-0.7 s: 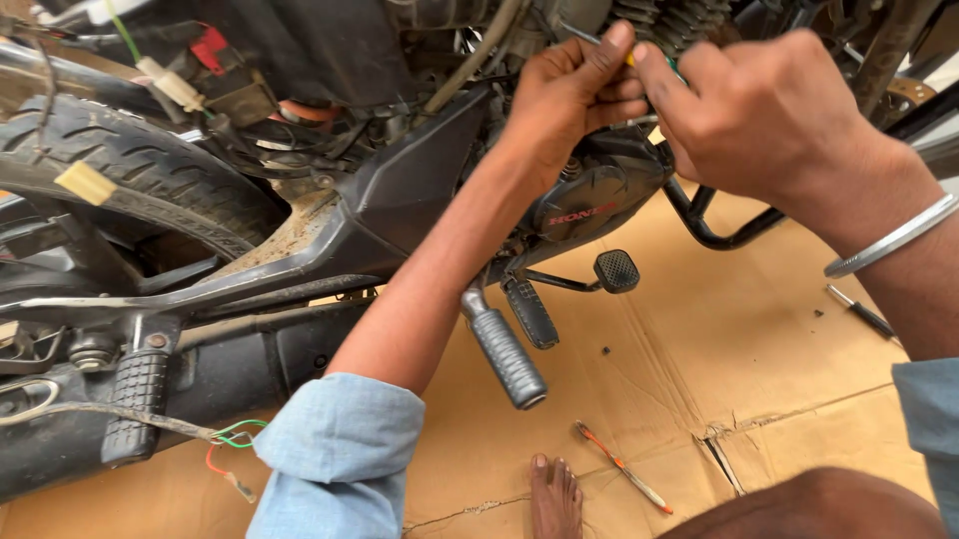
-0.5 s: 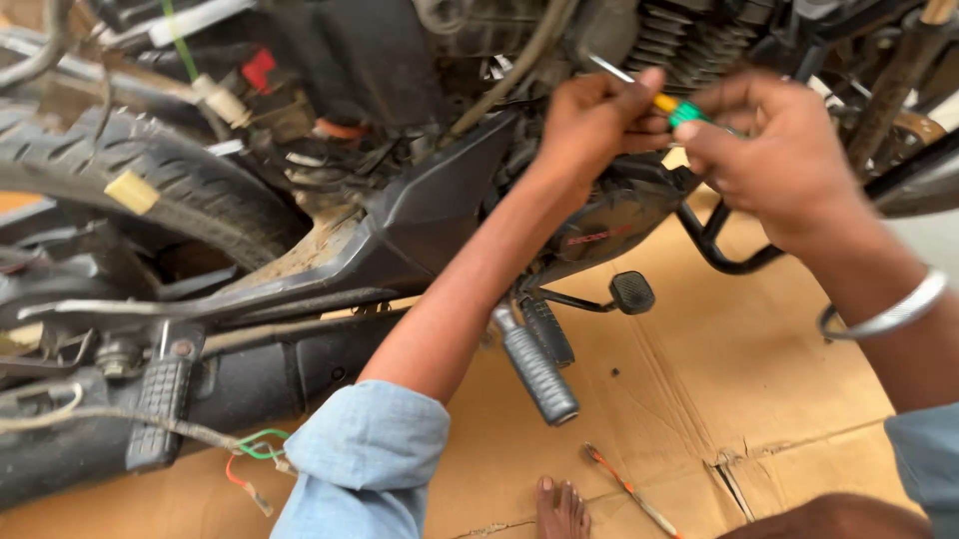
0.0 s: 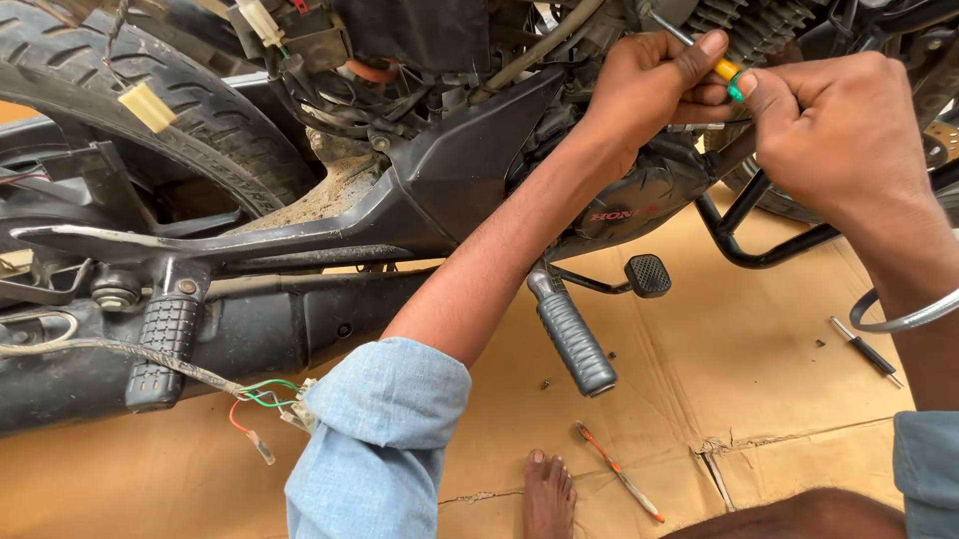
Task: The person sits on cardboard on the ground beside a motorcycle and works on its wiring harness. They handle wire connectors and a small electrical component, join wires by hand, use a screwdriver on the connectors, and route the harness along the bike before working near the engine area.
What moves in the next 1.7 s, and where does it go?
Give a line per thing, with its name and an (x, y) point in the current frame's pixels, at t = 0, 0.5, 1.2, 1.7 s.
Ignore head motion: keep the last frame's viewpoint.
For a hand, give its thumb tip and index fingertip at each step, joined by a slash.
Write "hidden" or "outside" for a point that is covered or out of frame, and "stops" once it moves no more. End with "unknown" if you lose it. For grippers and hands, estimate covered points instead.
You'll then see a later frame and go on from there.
green and yellow screwdriver: (731, 76) (732, 86) (744, 70) (752, 70)
left hand: (715, 35)/(712, 73) (698, 52)/(712, 49) (707, 31)/(711, 63) (714, 25)/(717, 63)
right hand: (749, 77)/(748, 91) (736, 119)/(755, 73) (761, 123)/(834, 62) (799, 107)/(785, 95)

